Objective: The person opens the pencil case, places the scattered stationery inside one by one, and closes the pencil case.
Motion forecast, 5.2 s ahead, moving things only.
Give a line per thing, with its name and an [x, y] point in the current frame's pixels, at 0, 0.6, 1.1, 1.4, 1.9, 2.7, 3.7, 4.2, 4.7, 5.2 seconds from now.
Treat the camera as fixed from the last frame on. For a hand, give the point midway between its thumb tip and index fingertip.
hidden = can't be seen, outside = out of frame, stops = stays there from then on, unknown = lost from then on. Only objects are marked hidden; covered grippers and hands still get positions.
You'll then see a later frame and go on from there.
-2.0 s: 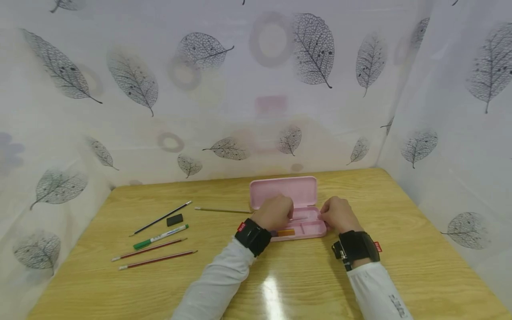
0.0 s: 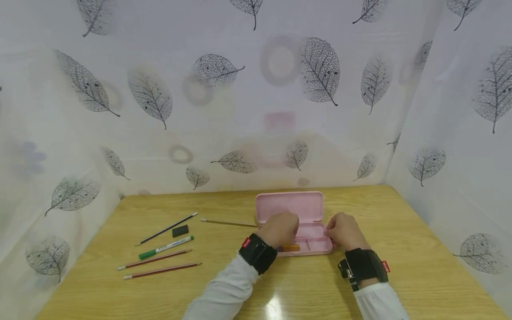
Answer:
red striped pencil: [162, 271] [162, 271] [162, 271] [162, 271] [162, 271] [175, 265] [180, 262] [190, 258] [206, 242] [242, 219]
left hand: [291, 238] [291, 226] [259, 232] [225, 239] [187, 253] [175, 269] [184, 265] [193, 261] [209, 246] [243, 220]

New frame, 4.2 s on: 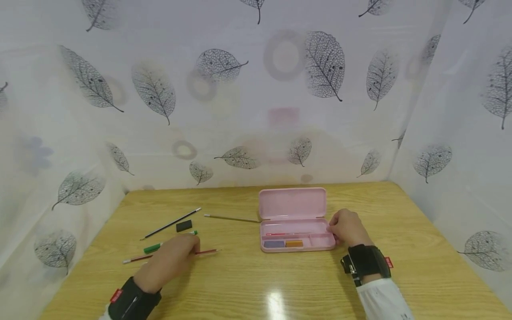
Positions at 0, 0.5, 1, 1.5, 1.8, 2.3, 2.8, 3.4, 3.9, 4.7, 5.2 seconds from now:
red striped pencil: [195, 253] [211, 238] [247, 216] [291, 208] [309, 204] [314, 205] [313, 211] [309, 219] [309, 222] [308, 227] [307, 229]
left hand: [196, 256] [213, 241] [246, 216] [288, 209] [309, 206] [313, 207] [308, 213] [302, 222] [302, 225] stops

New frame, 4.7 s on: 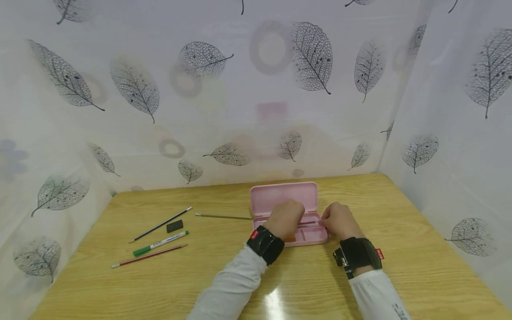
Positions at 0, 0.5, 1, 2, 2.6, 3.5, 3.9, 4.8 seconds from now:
red striped pencil: [299, 223] [298, 225] [287, 227] stops
red striped pencil: [150, 255] [150, 255] [150, 255] [150, 255] [150, 255] [159, 251] stops
left hand: [294, 222] [293, 224] [293, 216] [202, 220] [167, 240] [157, 255] stops

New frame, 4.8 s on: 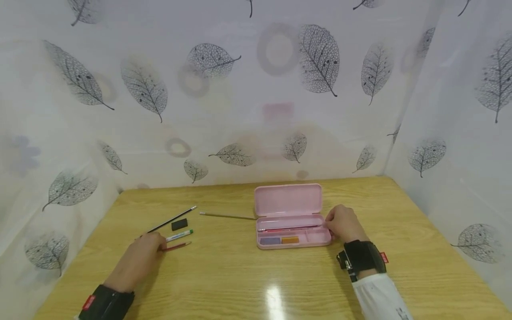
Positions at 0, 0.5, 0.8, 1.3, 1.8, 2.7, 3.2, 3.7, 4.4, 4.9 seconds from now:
red striped pencil: [164, 250] [166, 250] [166, 251] [185, 238] [219, 219] [276, 199] [298, 203] [300, 214] [299, 222] [299, 225]
left hand: [163, 254] [165, 253] [167, 253] [186, 240] [218, 222] [274, 203] [296, 203] [298, 214] [294, 221] [295, 227]

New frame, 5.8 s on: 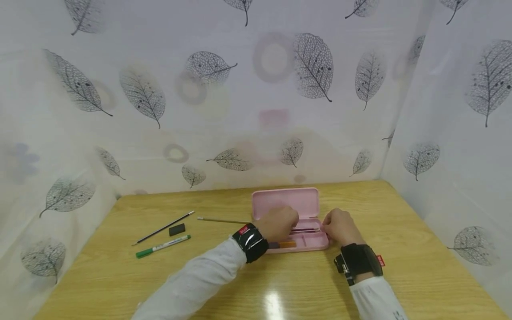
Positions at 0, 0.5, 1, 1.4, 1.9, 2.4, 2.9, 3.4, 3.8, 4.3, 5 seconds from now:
green and white marker: [164, 246] [164, 246] [164, 246] [164, 246] [164, 246] [164, 246] [168, 239] [169, 241] [171, 243] [185, 237] [223, 223]
left hand: [289, 231] [282, 230] [248, 230] [207, 232] [171, 236] [168, 242] [170, 246] [169, 249] [170, 248] [187, 245] [226, 228]

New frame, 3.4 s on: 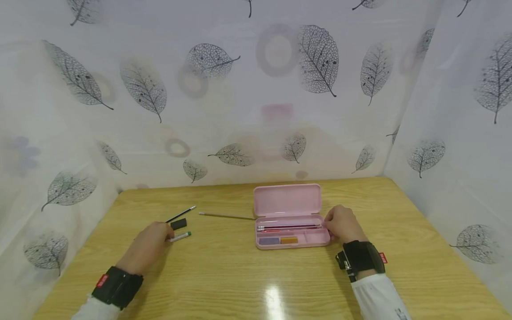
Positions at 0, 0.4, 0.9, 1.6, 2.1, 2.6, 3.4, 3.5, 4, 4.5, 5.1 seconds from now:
green and white marker: [171, 240] [173, 241] [189, 236] [227, 222] [264, 216] [285, 211] [290, 219] stops
left hand: [171, 244] [172, 243] [188, 240] [227, 224] [263, 218] [283, 214] [288, 220] [287, 221] stops

